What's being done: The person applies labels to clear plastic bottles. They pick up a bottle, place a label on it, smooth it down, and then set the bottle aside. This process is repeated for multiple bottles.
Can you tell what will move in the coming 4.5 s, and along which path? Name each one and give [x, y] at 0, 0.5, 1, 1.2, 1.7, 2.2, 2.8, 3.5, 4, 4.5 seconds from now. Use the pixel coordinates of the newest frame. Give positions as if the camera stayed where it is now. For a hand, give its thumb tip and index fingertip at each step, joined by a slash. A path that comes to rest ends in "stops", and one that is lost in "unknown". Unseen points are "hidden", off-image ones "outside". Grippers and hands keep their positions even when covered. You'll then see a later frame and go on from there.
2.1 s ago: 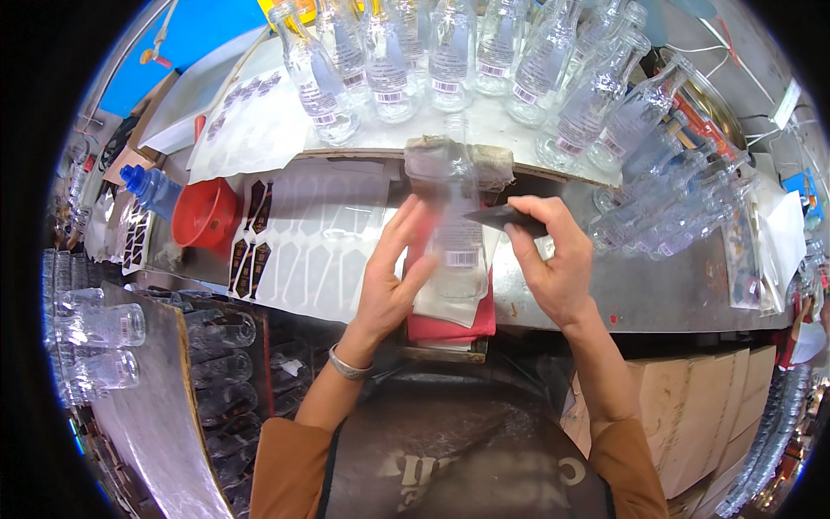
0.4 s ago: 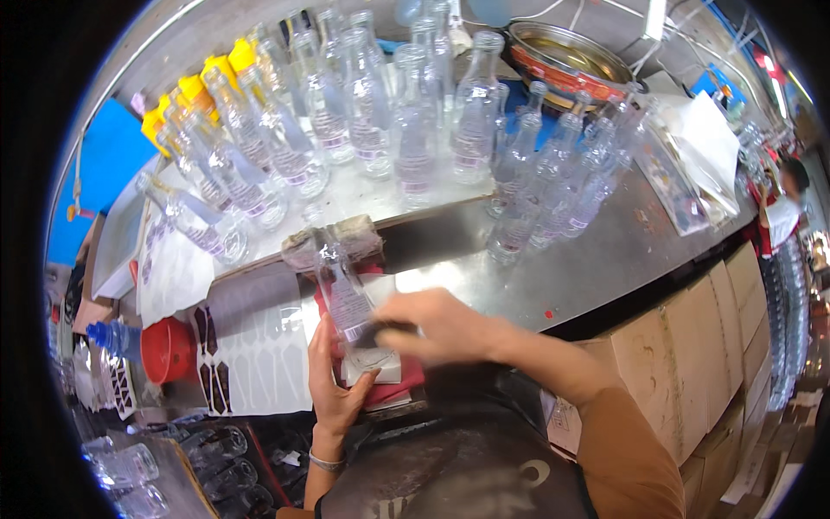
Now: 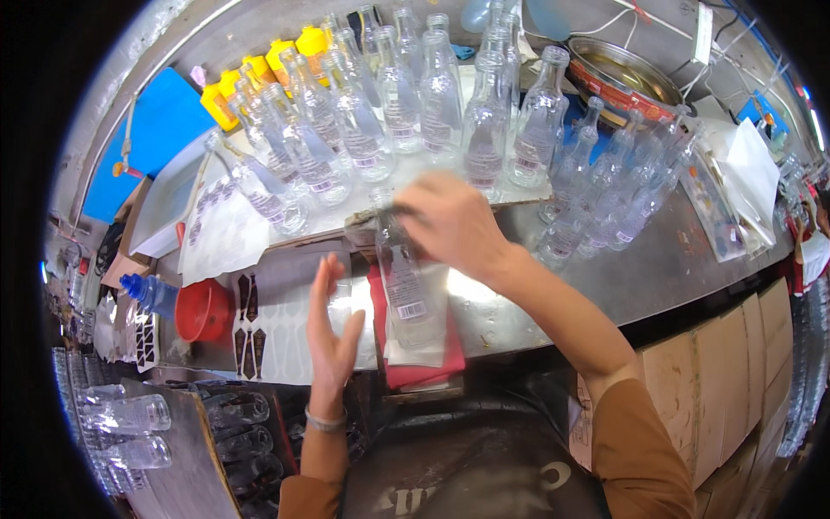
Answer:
black plastic scraper: [399, 213] [480, 261] [536, 295] stops
clear labeled bottle: [405, 279] [391, 278] [516, 272] [545, 254] [544, 284] outside [159, 505] [154, 492] hidden hidden
clear labeled bottle: hidden hidden [582, 215] [582, 215] [589, 235] outside [140, 482] [140, 471] hidden hidden
pair of clear bottles: hidden hidden [652, 224] [647, 215] [644, 240] [409, 345] [152, 465] [145, 469] hidden hidden
left hand: [360, 310]/[324, 259] [375, 211]/[360, 191] [541, 187]/[535, 148] [592, 182]/[571, 141] [610, 206]/[601, 175] unknown
right hand: [404, 224]/[408, 208] [446, 308]/[443, 293] [637, 214]/[656, 192] [640, 164]/[646, 152] [628, 191]/[628, 177] [371, 211]/[357, 179] [111, 453]/[101, 433] unknown

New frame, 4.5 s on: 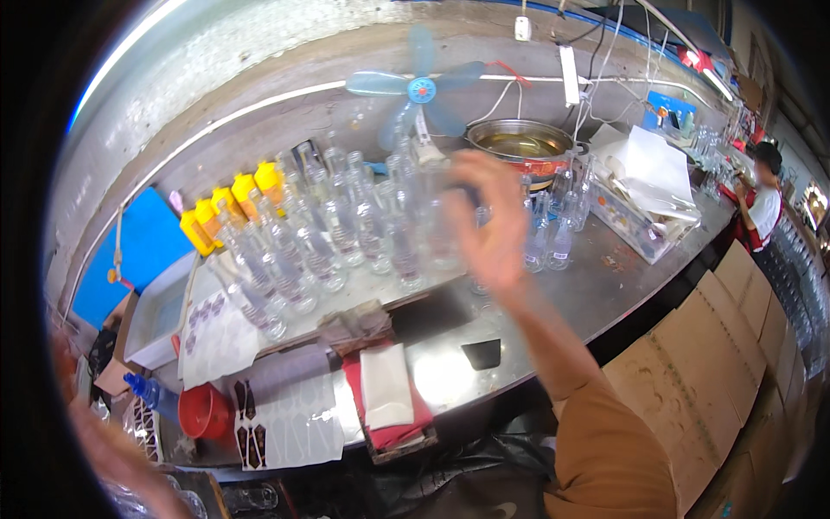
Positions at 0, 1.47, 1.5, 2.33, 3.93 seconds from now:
pair of clear bottles: hidden [199, 511] outside hidden hidden
pair of clear bottles: hidden [429, 339] [397, 368] outside hidden
right hand: [447, 205]/[453, 179] [393, 282]/[376, 266] [353, 309]/[333, 292] unknown

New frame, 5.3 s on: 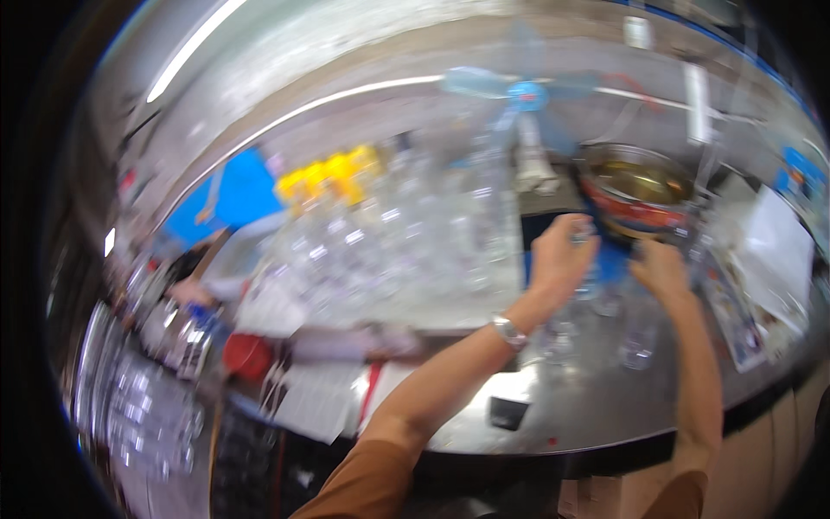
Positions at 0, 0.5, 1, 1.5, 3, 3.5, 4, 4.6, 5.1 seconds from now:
pair of clear bottles: [565, 311] [201, 472] [137, 478] [156, 469] hidden hidden hidden hidden hidden
bunch of three clear bottles: [638, 311] [381, 400] [170, 459] [179, 457] hidden hidden hidden hidden hidden
pair of clear bottles: hidden hidden hidden hidden [316, 274] [316, 274] [321, 281] [258, 337] outside
bunch of three clear bottles: hidden hidden hidden hidden [450, 243] [450, 243] [435, 246] [452, 242] [289, 390]
left hand: [593, 237]/[582, 221] [152, 433]/[159, 397] [104, 432]/[104, 424] [123, 429]/[125, 427] unknown
right hand: [643, 263]/[643, 249] [361, 329]/[361, 310] [126, 455]/[126, 444] [130, 455]/[132, 448] [158, 437]/[145, 401] [444, 186]/[456, 174] [397, 207]/[410, 190] [409, 200]/[421, 189] [224, 318]/[219, 303]

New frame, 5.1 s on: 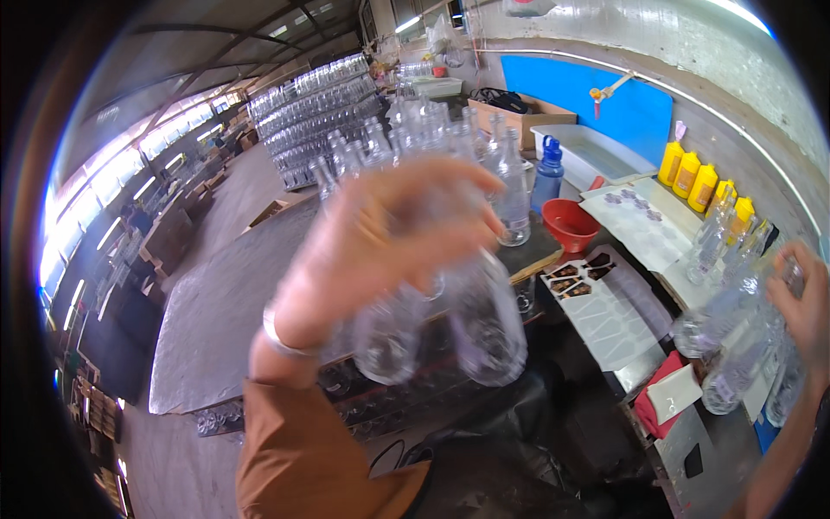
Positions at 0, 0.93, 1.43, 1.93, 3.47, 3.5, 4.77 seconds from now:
pair of clear bottles: [438, 311] [319, 207] [317, 204] hidden hidden hidden hidden
bunch of three clear bottles: [742, 350] [392, 260] [395, 264] [356, 277] hidden hidden hidden
left hand: [482, 226]/[493, 187] [324, 149]/[317, 145] [312, 142]/[298, 134] [318, 141]/[307, 138] [803, 216]/[808, 190] [803, 216]/[808, 190] [797, 299]/[797, 279]
right hand: [778, 282]/[786, 275] [317, 205]/[343, 209] [313, 206]/[342, 179] [274, 226]/[290, 213] [789, 284]/[802, 277] [808, 290]/[817, 286] [825, 320]/outside

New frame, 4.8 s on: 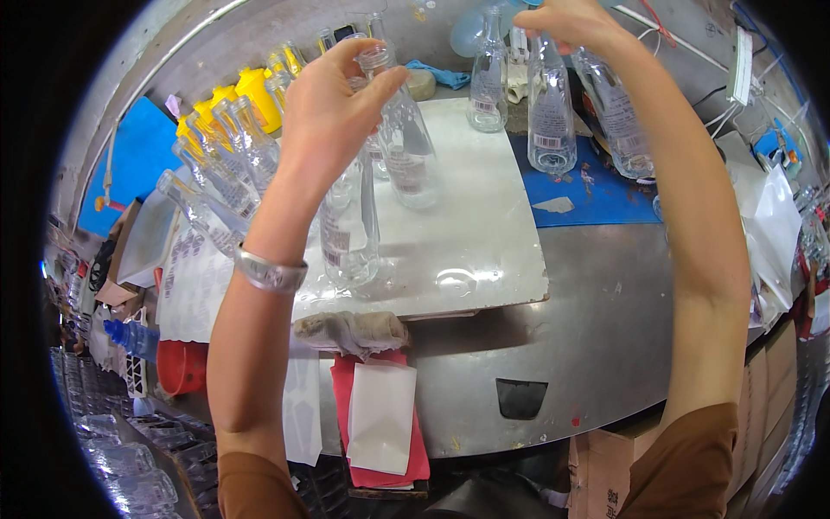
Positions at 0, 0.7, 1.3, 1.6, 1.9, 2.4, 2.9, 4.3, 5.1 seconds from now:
pair of clear bottles: [379, 182] [209, 371] hidden hidden hidden hidden hidden hidden hidden
bunch of three clear bottles: [555, 104] [546, 115] [459, 469] hidden hidden hidden hidden hidden hidden
pair of clear bottles: [218, 201] [218, 201] hidden hidden hidden hidden hidden hidden [234, 214]
bunch of three clear bottles: hidden [344, 118] [344, 118] [344, 118] [344, 118] [344, 118] [344, 118] [344, 118] [367, 124]
left hand: [401, 77]/[376, 53] [95, 320]/[85, 240] unknown
right hand: [527, 24]/outside [508, 37]/[518, 37] outside unknown

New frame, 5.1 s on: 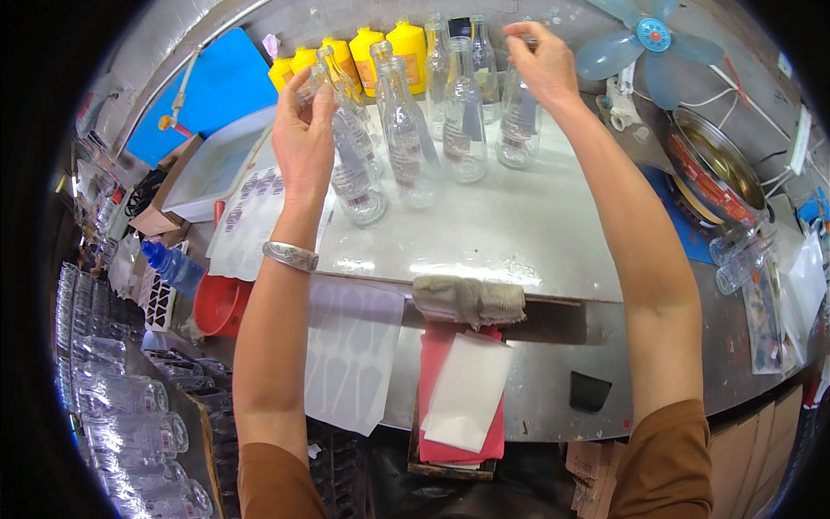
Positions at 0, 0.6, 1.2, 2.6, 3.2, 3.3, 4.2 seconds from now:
pair of clear bottles: [370, 156] [355, 201] outside hidden hidden hidden hidden
bunch of three clear bottles: [499, 114] [467, 117] [425, 138] hidden hidden hidden hidden
left hand: [331, 87]/[305, 74] [377, 90]/[352, 82] outside unknown
right hand: [507, 37]/[510, 32] [419, 58]/[417, 38] [400, 58]/[409, 40] unknown

